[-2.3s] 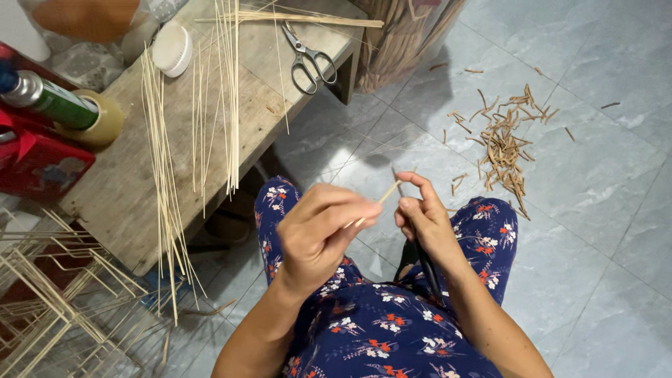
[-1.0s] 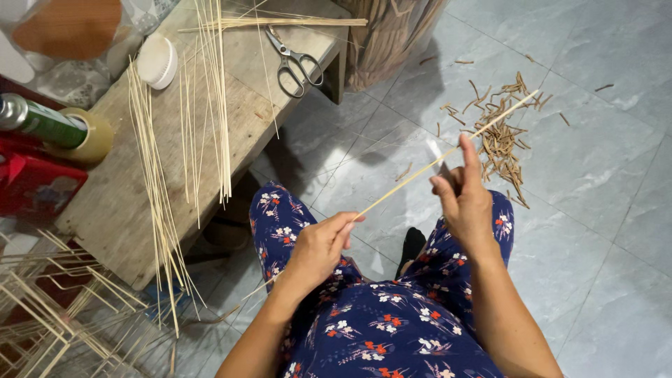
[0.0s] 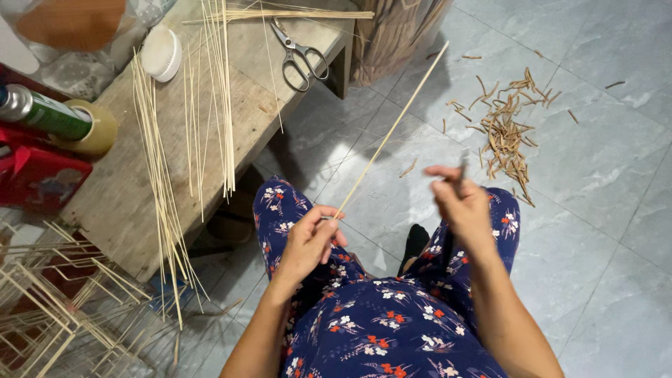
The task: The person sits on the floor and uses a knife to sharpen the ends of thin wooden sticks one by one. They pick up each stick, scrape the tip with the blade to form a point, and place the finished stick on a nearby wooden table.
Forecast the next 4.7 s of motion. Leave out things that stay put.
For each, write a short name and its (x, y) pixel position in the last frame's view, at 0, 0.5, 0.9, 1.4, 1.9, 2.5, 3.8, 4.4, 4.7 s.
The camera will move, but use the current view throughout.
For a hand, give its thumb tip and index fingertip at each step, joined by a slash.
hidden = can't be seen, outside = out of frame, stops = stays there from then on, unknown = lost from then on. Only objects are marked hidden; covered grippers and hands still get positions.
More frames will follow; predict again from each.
black-handled knife: (458, 200) (421, 211) (435, 208) (443, 191) (441, 194) (420, 213) (501, 210) (422, 211) (465, 191)
thin split wooden stick: (355, 189) (391, 177) (390, 174) (398, 189) (409, 180) (369, 160) (239, 137) (333, 160) (429, 176)
left hand: (334, 221)/(342, 218) (362, 217)/(368, 216) (359, 216)/(364, 213) (366, 222)/(372, 216) (370, 214)/(378, 215) (360, 177)/(369, 180) (222, 137)/(231, 132) (336, 165)/(344, 159) (276, 169)/(286, 160)
right hand: (436, 184)/(428, 173) (396, 190)/(392, 194) (414, 182)/(411, 196) (421, 167)/(418, 168) (420, 169)/(417, 175) (398, 193)/(395, 198) (507, 170)/(501, 187) (427, 164)/(411, 166) (464, 155)/(451, 165)

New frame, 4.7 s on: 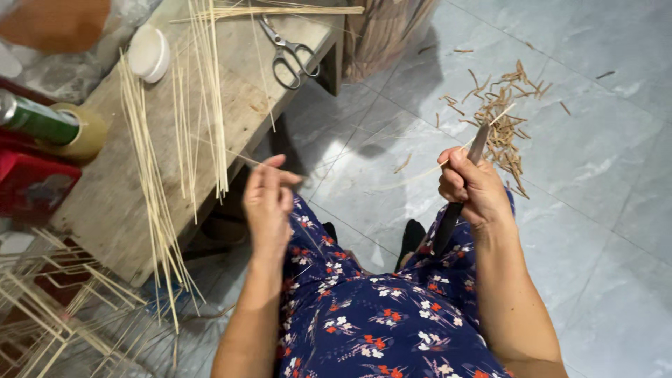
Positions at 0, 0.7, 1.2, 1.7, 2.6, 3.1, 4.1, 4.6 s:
black-handled knife: (462, 187) (445, 185) (423, 225) (444, 210) (485, 199) (432, 213) (419, 213) (439, 202)
thin split wooden stick: (425, 173) (409, 176) (391, 182) (368, 208) (333, 215) (360, 215) (383, 192) (386, 194)
left hand: (271, 169)/(281, 160) (345, 206)/(351, 195) (370, 203)/(376, 200) (343, 228)/(350, 223) (312, 233)/(319, 229) (339, 232)/(345, 229) (365, 216)/(369, 208) (360, 218)/(361, 220)
right hand: (460, 151)/(447, 161) (425, 158)/(416, 166) (404, 198)/(390, 172) (436, 178)/(415, 164) (481, 155)/(477, 127) (411, 188)/(406, 169) (399, 187)/(392, 174) (420, 173)/(418, 167)

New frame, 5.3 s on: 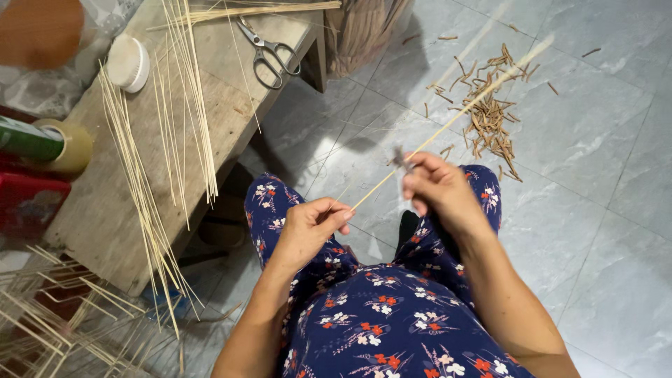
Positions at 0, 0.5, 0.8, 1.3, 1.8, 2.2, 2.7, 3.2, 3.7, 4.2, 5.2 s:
black-handled knife: (423, 200) (439, 185) (404, 211) (387, 215) (393, 218) (377, 223) (394, 208) (408, 203) (393, 204) (417, 196) (466, 178)
thin split wooden stick: (399, 169) (390, 178) (406, 152) (385, 164) (389, 156) (379, 153) (371, 169) (383, 176) (371, 181) (370, 196) (345, 202)
left hand: (349, 213)/(353, 212) (349, 220)/(351, 221) (353, 213)/(356, 208) (343, 217)/(345, 217) (339, 223)/(344, 225) (348, 215)/(351, 217) (338, 245)/(342, 250) (310, 224)/(322, 221) (350, 195)/(359, 189) (356, 214)/(368, 215) (332, 216)/(346, 217)
right hand: (407, 177)/(401, 165) (423, 155)/(422, 139) (385, 192)/(378, 178) (370, 209)/(365, 193) (370, 202)/(363, 187) (363, 215)/(356, 201) (375, 190)/(369, 174) (388, 178)/(383, 169) (374, 187)/(369, 177) (397, 169)/(393, 161) (470, 133)/(464, 116)

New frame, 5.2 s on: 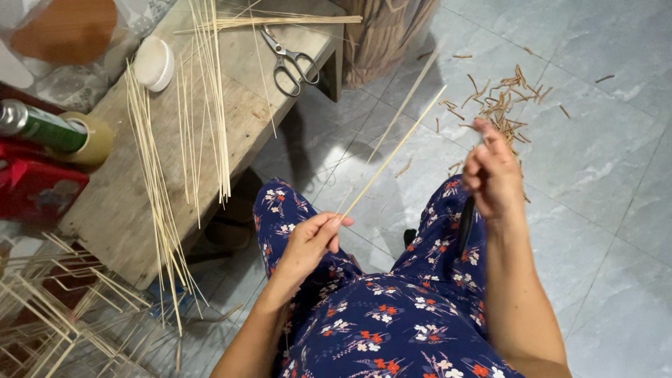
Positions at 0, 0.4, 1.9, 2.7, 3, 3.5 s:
black-handled knife: (472, 189) (411, 219) (421, 248) (417, 249) (410, 253) (424, 256)
thin split wooden stick: (352, 207) (366, 195) (168, 195) hidden hidden hidden
thin wooden stick: hidden hidden hidden (224, 92) (229, 88) (336, 110)
left hand: (338, 221)/(352, 222) (345, 216)/(358, 217) (219, 172)/(216, 171) (234, 162)/(232, 164) (248, 168)/(244, 158) (349, 215)/(348, 201)
right hand: (478, 145)/(473, 128) (396, 189)/(381, 166) (403, 200)/(390, 196) (397, 213)/(383, 207) (383, 227)/(371, 219) (388, 236)/(382, 210)

